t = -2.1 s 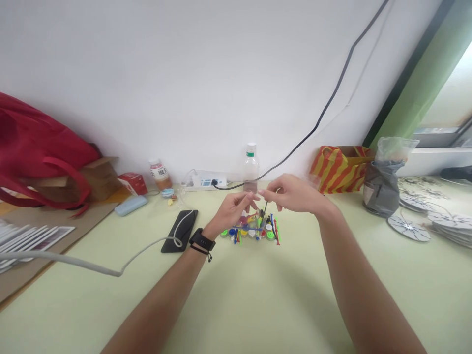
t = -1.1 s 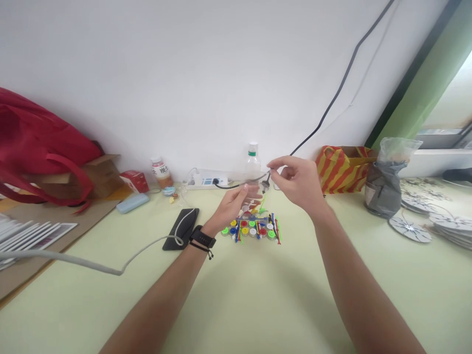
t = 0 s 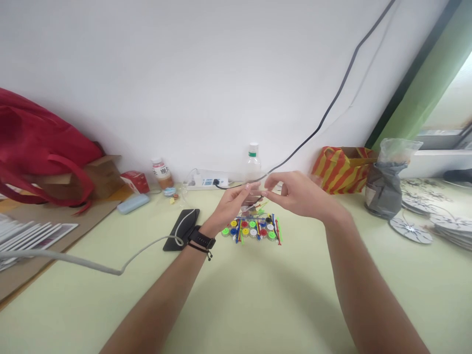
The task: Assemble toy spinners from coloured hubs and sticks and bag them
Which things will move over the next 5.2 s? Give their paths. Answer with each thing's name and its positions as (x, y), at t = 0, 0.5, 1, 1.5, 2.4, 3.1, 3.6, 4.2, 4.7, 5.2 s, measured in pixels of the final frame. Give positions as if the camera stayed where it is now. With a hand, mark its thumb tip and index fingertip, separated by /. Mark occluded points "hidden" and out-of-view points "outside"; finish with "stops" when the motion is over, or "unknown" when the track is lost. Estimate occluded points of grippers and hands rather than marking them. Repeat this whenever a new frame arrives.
left hand: (253, 186)/(262, 184) (252, 185)/(262, 181) (242, 180)/(248, 178) (233, 185)/(238, 184) (237, 186)/(237, 188) (239, 187)/(236, 189) (245, 192)/(243, 183) (244, 188)/(244, 187) (238, 188)/(240, 184) (242, 193)/(240, 180)
right hand: (264, 193)/(268, 195) (260, 187)/(261, 189) (261, 185)/(264, 188) (265, 185)/(259, 184) (260, 190)/(260, 189) (263, 190)/(264, 189) (264, 186)/(265, 185) (263, 187)/(264, 185) (264, 187)/(263, 185) (261, 189)/(260, 186)

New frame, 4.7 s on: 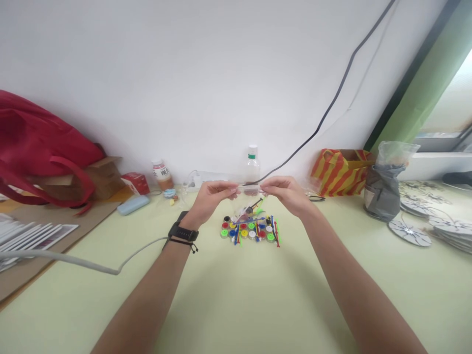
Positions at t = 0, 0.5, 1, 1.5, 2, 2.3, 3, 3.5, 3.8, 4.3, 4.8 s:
left hand: (237, 190)/(239, 186) (241, 195)/(239, 182) (243, 196)/(242, 195) (247, 195)/(247, 197) (240, 194)/(241, 195) (238, 193)/(238, 190) (238, 191)/(236, 186) (240, 194)/(238, 190) (242, 193)/(242, 192) (241, 196)/(240, 197) (247, 197)/(247, 199)
right hand: (263, 189)/(262, 187) (260, 191)/(259, 188) (260, 191)/(257, 186) (255, 196)/(252, 190) (254, 196)/(256, 194) (259, 191)/(258, 189) (260, 191)/(257, 189) (258, 189)/(255, 188) (258, 189)/(255, 187) (251, 196)/(253, 198) (253, 196)/(255, 201)

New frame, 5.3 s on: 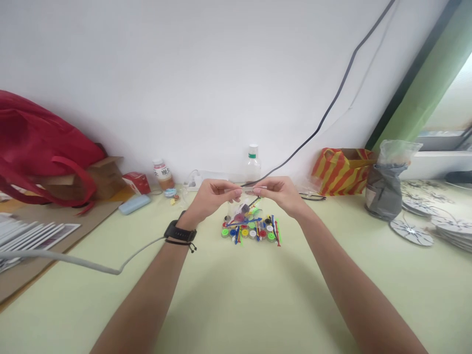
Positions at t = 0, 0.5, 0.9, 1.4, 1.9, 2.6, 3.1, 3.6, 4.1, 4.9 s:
clear zip bag of spinners: (245, 208) (243, 202) (245, 203) (242, 212) (246, 215) (282, 191) (313, 214) (327, 220) stops
black spinner: (246, 208) (244, 202) (247, 204) (248, 209) (248, 211) (283, 190) hidden hidden hidden hidden
left hand: (243, 193)/(244, 192) (239, 191)/(238, 189) (244, 194)/(243, 190) (246, 200)/(246, 198) (248, 199)/(251, 201) (234, 182)/(233, 198) (272, 265)/(255, 277) (268, 263)/(261, 272) (266, 267)/(269, 269) (266, 265)/(269, 266)
right hand: (255, 192)/(253, 190) (260, 190)/(254, 189) (254, 191)/(253, 193) (257, 198)/(258, 200) (254, 196)/(252, 200) (295, 182)/(293, 185) (310, 226)/(306, 229) (301, 221)/(301, 224) (289, 229)/(287, 233) (272, 241)/(268, 239)

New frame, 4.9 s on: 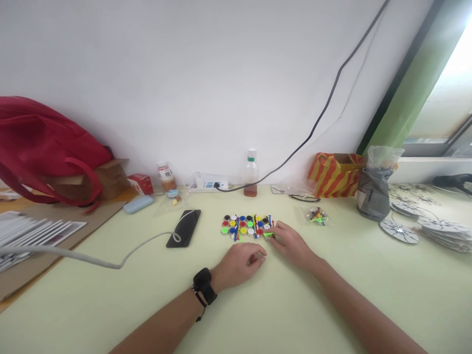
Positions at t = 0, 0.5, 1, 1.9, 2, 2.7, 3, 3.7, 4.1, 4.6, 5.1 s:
green hub: (267, 235) (266, 237) (256, 236) (256, 237) (255, 236) (257, 241) (258, 241) (259, 236) (258, 236) (256, 235) (260, 237)
green stick: (271, 235) (269, 236) (265, 232) (259, 235) (258, 237) (261, 239) (261, 237) (261, 239) (259, 237) (256, 234) (260, 234)
left hand: (263, 259)/(266, 260) (260, 241)/(262, 237) (261, 241)/(259, 235) (260, 242)/(259, 235) (260, 242)/(258, 234) (259, 246)/(257, 243) (263, 249)/(260, 246) (259, 241)/(256, 234) (258, 239)/(255, 233) (258, 236)/(255, 232) (260, 243)/(257, 238)
right hand: (269, 238)/(266, 236) (268, 240)/(264, 236) (272, 239)/(260, 233) (267, 237)/(269, 239) (267, 238)/(269, 239) (265, 238)/(268, 238) (267, 235)/(269, 236) (270, 235)/(263, 246) (284, 226)/(284, 220) (305, 218)/(305, 214) (261, 243)/(260, 244)

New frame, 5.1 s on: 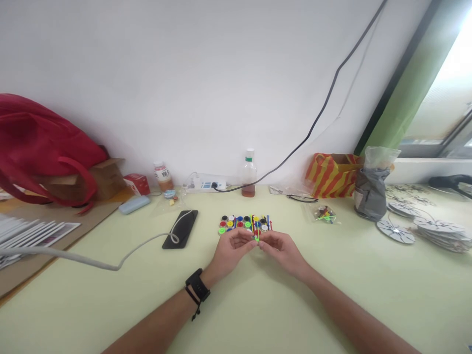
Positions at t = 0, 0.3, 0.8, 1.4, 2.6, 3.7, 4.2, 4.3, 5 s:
green hub: (257, 238) (275, 223) (296, 224) (299, 219) stops
green stick: (257, 236) (275, 222) (293, 221) (300, 217) (300, 217) (300, 217) (300, 217) (300, 217) hidden
red hub: (258, 232) (258, 232) (260, 241) (262, 251) (253, 236) (253, 238) (254, 239) (254, 239) (260, 246)
red stick: (271, 226) (271, 226) (271, 226) (272, 232) (269, 234) (261, 237) (258, 239) (257, 239) (257, 253)
left hand: (257, 244)/(254, 239) (257, 244)/(258, 234) (265, 259)/(268, 237) (262, 254)/(266, 255) (257, 243)/(256, 236) (260, 247)/(258, 237) (259, 244)/(258, 239) (259, 245)/(259, 240) (260, 247)/(261, 248)
right hand: (258, 244)/(257, 245) (279, 224)/(277, 224) (302, 226)/(300, 231) (278, 233)/(271, 233) (267, 233)/(264, 237) (267, 237)/(267, 237) (261, 241)/(258, 244) (260, 241)/(258, 245) (264, 236)/(263, 233)

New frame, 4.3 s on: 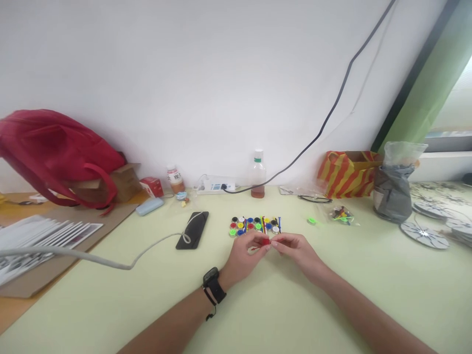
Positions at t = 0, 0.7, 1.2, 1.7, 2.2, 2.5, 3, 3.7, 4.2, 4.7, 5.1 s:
red hub: (265, 241) (272, 248) (269, 241) (270, 241) (293, 218) (305, 228) (309, 223) stops
red stick: (271, 242) (270, 256) (271, 247) (272, 246) (292, 215) (300, 225) (304, 219) (311, 222) stops
right hand: (272, 243)/(270, 247) (276, 238)/(274, 235) (279, 240)/(271, 235) (274, 243)/(273, 247) (295, 223)/(293, 223) (309, 225)/(307, 231) (313, 223)/(308, 226) (290, 232)/(286, 233) (298, 225)/(298, 229) (289, 229)/(283, 225) (287, 227)/(284, 228)

